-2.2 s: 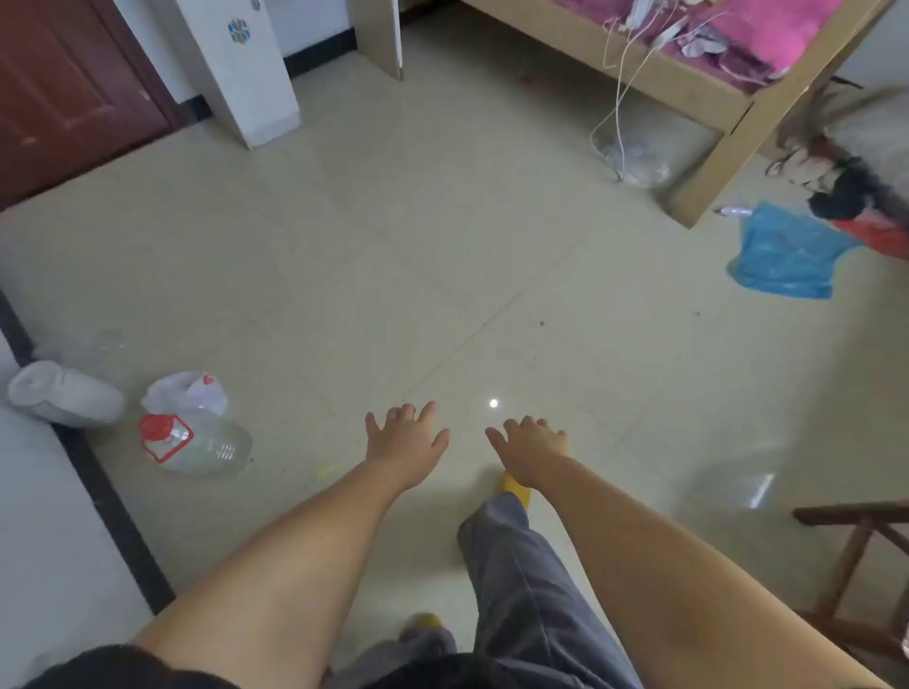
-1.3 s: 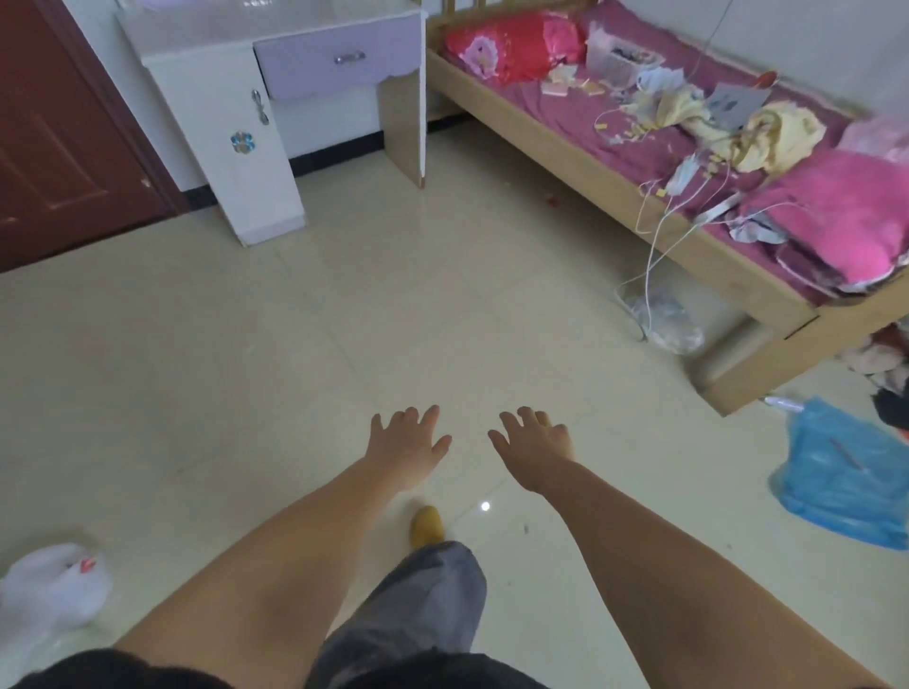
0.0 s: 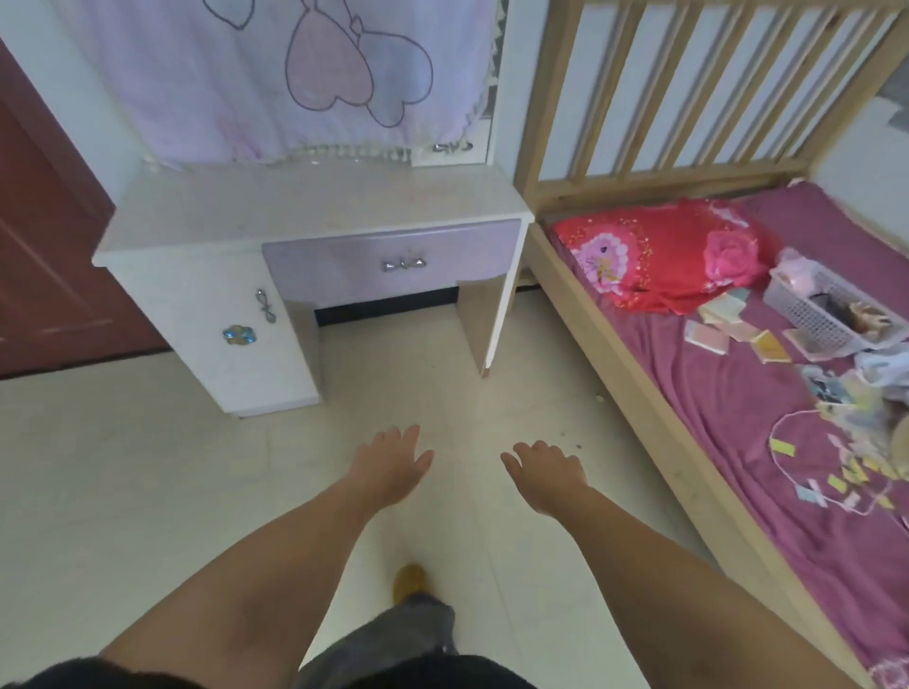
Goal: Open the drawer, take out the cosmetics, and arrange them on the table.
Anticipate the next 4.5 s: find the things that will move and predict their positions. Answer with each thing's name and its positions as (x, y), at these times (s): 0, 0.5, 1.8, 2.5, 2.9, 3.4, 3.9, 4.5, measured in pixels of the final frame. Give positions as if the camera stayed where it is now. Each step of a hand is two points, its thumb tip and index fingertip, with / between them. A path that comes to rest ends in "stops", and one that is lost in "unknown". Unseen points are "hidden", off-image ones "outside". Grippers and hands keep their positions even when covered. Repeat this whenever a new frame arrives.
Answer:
lilac-fronted drawer: (395, 263) (395, 263) (402, 270) (404, 284) (411, 276) stops
beige concealer with black cap: hidden hidden (476, 254) (476, 254) (476, 254) (482, 261) (487, 268) (472, 198)
pink lip balm with black ends: hidden hidden (482, 255) (482, 255) (482, 255) (488, 261) (493, 267) (479, 198)
left hand: (430, 449)/(415, 423) (406, 297)/(392, 300) (392, 296)/(399, 305) (404, 315)/(409, 321) (460, 267)/(464, 271) (483, 278)/(480, 276) (483, 260)/(483, 257) (467, 183)/(468, 185)
right hand: (508, 454)/(517, 454) (468, 301)/(469, 309) (428, 292)/(418, 298) (428, 320)/(422, 321) (473, 269)/(467, 275) (494, 277)/(488, 280) (490, 260)/(486, 257) (475, 183)/(474, 185)

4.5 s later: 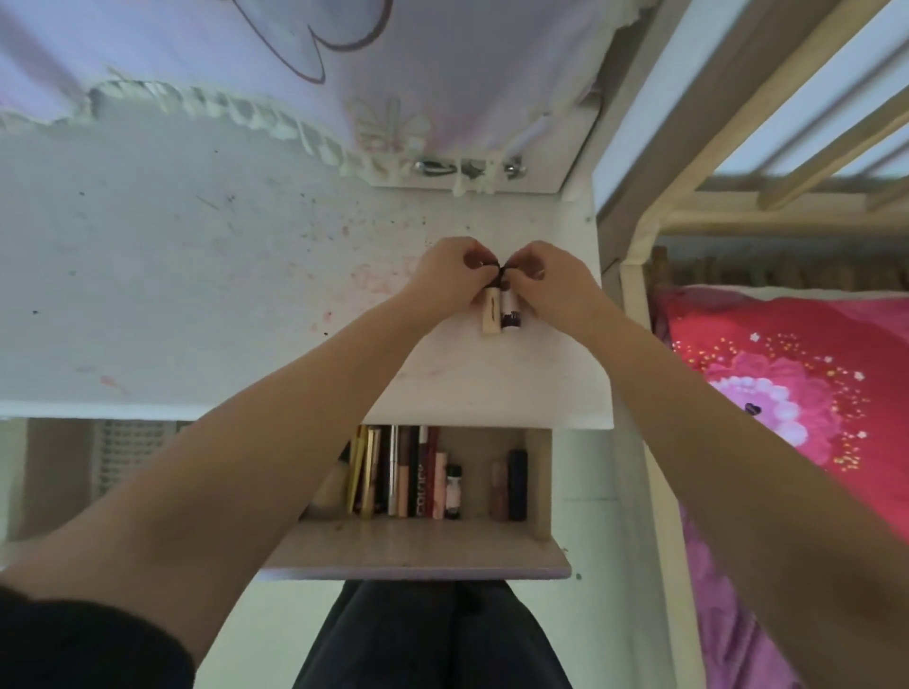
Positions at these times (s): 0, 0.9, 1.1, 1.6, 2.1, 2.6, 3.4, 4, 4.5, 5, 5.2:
pink lip balm with black ends: (453, 492) hidden hidden (467, 395) (471, 306) (471, 299) stops
mauve lip gloss: (498, 489) hidden hidden (531, 389) (528, 299) stops
slim light pink tube: (439, 484) (439, 484) (439, 484) (439, 484) (439, 484) (449, 488) (469, 494) (456, 308) (456, 299) stops
navy square lipstick: (518, 484) (518, 484) (518, 484) (518, 484) (518, 484) (515, 487) (508, 492) (557, 295) stops
dark red lettered lip gloss with silver cap: (422, 475) (422, 475) (422, 475) (422, 475) (422, 475) (422, 475) (422, 475) (422, 475) (422, 475) (400, 458) (389, 451)
left hand: (489, 269)/(492, 267) (446, 487)/(452, 460) (454, 494)/(461, 472) (466, 364)/(472, 354) (476, 265)/(470, 259) (451, 489)/(455, 464) (486, 470)/(488, 454) (459, 256)/(454, 257) (410, 419)/(419, 421) (424, 440)/(420, 436) (439, 447)/(430, 452)
right hand: (509, 271)/(507, 269) (499, 480)/(494, 463) (494, 484)/(486, 464) (531, 355)/(530, 349) (528, 262)/(524, 259) (502, 493)/(504, 484) (500, 469)/(503, 458) (560, 249)/(551, 256) (489, 397)/(476, 401) (439, 466)/(434, 473) (439, 469)/(431, 479)

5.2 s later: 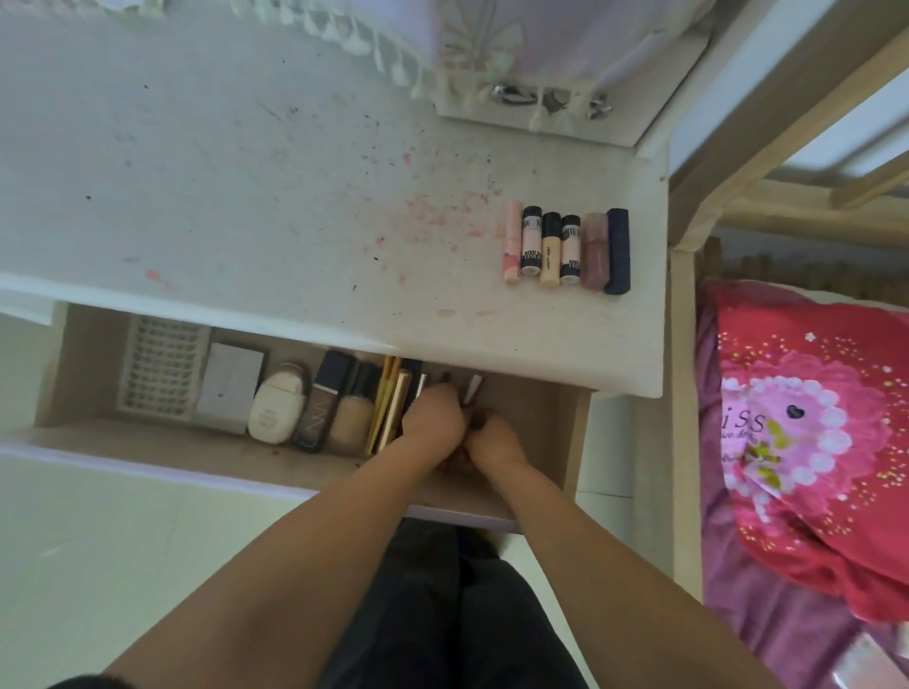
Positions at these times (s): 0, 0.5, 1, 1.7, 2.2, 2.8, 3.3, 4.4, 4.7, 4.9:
dark red lettered lip gloss with silver cap: (433, 374) (401, 352) (467, 230) (487, 226) stops
red lip pencil: (486, 415) (509, 409) (488, 281) (502, 223) stops
peach makeup stick: (424, 434) (424, 434) (424, 434) hidden hidden (429, 417) (421, 243) (474, 225) stops
black eyeliner pen: (440, 415) (440, 415) (440, 415) (440, 415) (475, 410) (463, 433) (467, 238) (486, 220) stops
left hand: (466, 402)/(456, 407) (425, 338)/(419, 356) (482, 185)/(464, 190) (429, 408)/(428, 410) (439, 421)/(441, 422) (430, 433)/(426, 432) (428, 229)/(425, 227) (405, 413)/(395, 412) (401, 416)/(390, 417) (397, 443)/(390, 435)
right hand: (464, 423)/(454, 433) (487, 383)/(500, 412) (491, 212)/(496, 194) (447, 407)/(449, 424) (469, 404)/(479, 408) (482, 439)/(481, 433) (462, 240)/(478, 203) (427, 409)/(436, 419) (421, 406)/(427, 413) (410, 422)/(421, 421)

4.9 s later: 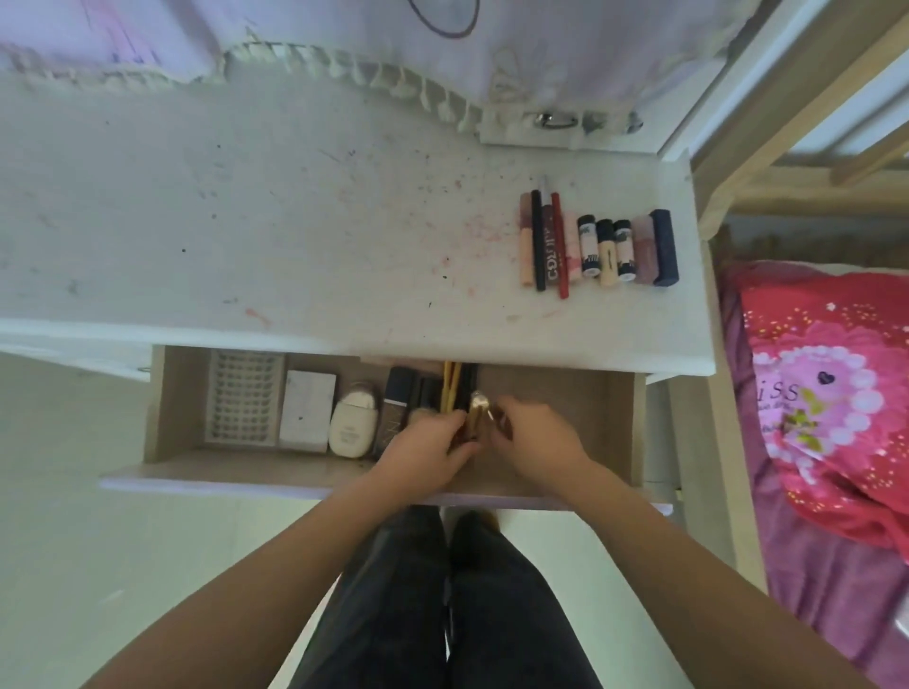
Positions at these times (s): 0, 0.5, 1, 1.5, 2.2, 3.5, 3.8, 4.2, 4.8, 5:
gold mascara tube: (476, 415) (484, 222) (496, 234) stops
slim silver makeup pen: (490, 413) (513, 226) stops
short dark eye pencil: hidden hidden hidden hidden (422, 418) (454, 235) stops
long black eyebrow pencil: hidden (461, 402) (461, 402) (480, 394) (519, 457) (460, 248) stops
yellow brush with dark-tipped bristles: hidden hidden hidden hidden hidden hidden (452, 378) (470, 382) (410, 228) (432, 231)
dark brown eye pencil: hidden hidden hidden hidden hidden (471, 378) (475, 382) (510, 428) (444, 234) (456, 271)
left hand: (477, 441)/(468, 435) (494, 216)/(472, 241) (470, 355)/(462, 374) (449, 406)/(451, 410) (437, 423)/(438, 427) (443, 394)/(443, 405) (449, 406)/(451, 413) (449, 405)/(450, 409) (412, 238)/(399, 259) (437, 238)/(418, 258)
right hand: (485, 420)/(494, 419) (506, 218)/(520, 220) (483, 357)/(486, 367) (484, 413)/(484, 421) (521, 469)/(535, 479) (467, 394)/(465, 408) (480, 400)/(476, 408) (506, 405)/(510, 429) (440, 202)/(449, 169) (455, 199)/(454, 186)

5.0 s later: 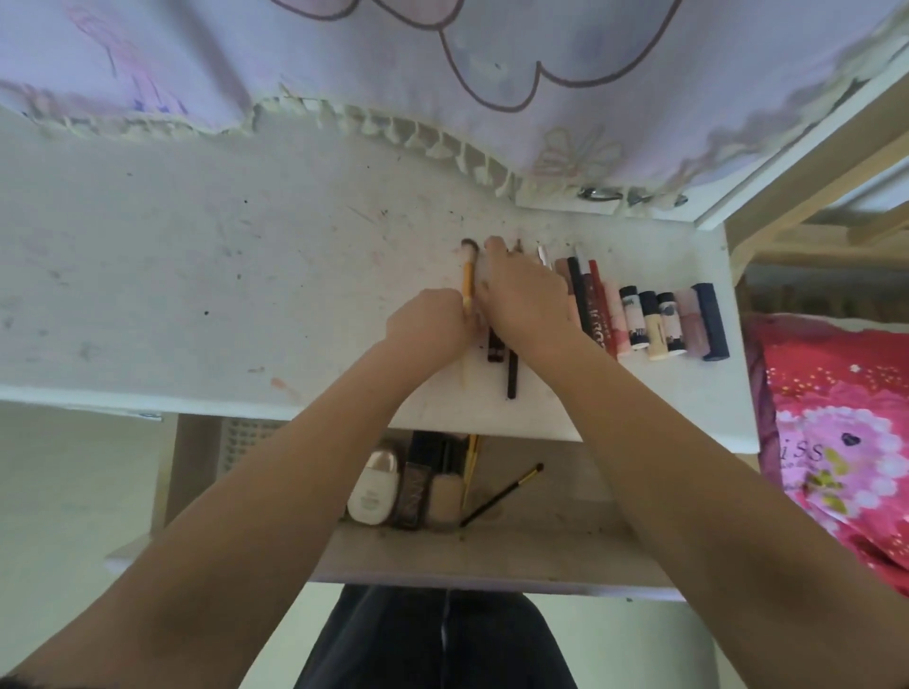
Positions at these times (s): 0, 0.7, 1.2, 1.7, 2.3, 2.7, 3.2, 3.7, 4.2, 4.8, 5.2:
yellow brush with dark-tipped bristles: (467, 298) (500, 286) stops
dark brown eye pencil: (491, 341) (507, 298) stops
yellow brush with fluffy peach bristles: (469, 469) (487, 441) (502, 465) (423, 446) (443, 301) (464, 299) stops
small black brush with gold ferrule: (501, 494) (500, 490) (532, 482) (489, 474) (478, 318) stops
thin yellow brush: hidden hidden hidden (479, 491) (479, 491) (479, 491) (483, 490) (506, 464) (442, 313) (452, 307) (452, 307)
beige foundation bottle with round black cap: (446, 489) (446, 489) (446, 489) (446, 489) (446, 489) (446, 489) (455, 467) (441, 498) (421, 152) (483, 177) (490, 164)
left hand: (472, 306)/(453, 327) (461, 456)/(461, 456) (481, 477)/(475, 481) (429, 448)/(425, 462) (453, 285)/(429, 310) (443, 403)/(433, 419) (440, 483)/(435, 460) (446, 519)/(444, 476) (448, 187)/(429, 154) (492, 196)/(460, 164) (369, 472)/(372, 449)
right hand: (493, 268)/(491, 252) (515, 478)/(516, 483) (540, 468)/(539, 468) (489, 501)/(495, 496) (487, 278)/(487, 280) (482, 407)/(493, 423) (502, 460)/(502, 465) (498, 461)/(499, 458) (445, 288)/(437, 259) (492, 291)/(485, 292) (447, 484)/(447, 490)

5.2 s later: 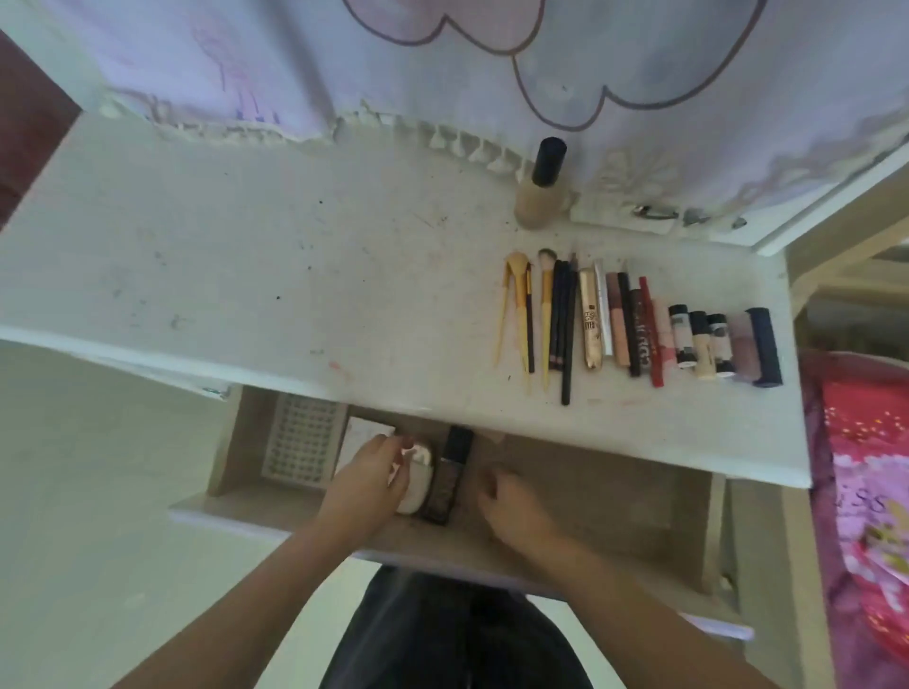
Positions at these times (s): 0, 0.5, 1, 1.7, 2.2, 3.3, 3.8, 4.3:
white oval bottle with silver cap: (413, 477) (415, 466) (404, 307) (484, 176) (472, 188) (472, 188) hidden hidden
dark square foundation bottle: (447, 475) (437, 475) (479, 300) (504, 176) (486, 188) stops
silver rectangular compact: (361, 442) (361, 442) (361, 442) (361, 442) (363, 440) (398, 436) (467, 309) (446, 297)
peach squeeze tube: (486, 435) (486, 435) hidden hidden hidden (463, 357) (454, 189) hidden
left hand: (406, 462)/(410, 441) (425, 470)/(407, 445) (411, 318)/(409, 290) (489, 190)/(474, 161) (375, 455)/(365, 437) (400, 474)/(413, 378) (454, 336)/(490, 291) (309, 365)/(329, 356)
right hand: (478, 484)/(478, 490) (427, 463)/(444, 467) (477, 332)/(490, 286) (500, 208)/(531, 182) (465, 462)/(467, 422) (480, 349)/(474, 351) (452, 153)/(449, 140) (397, 179)/(393, 161)

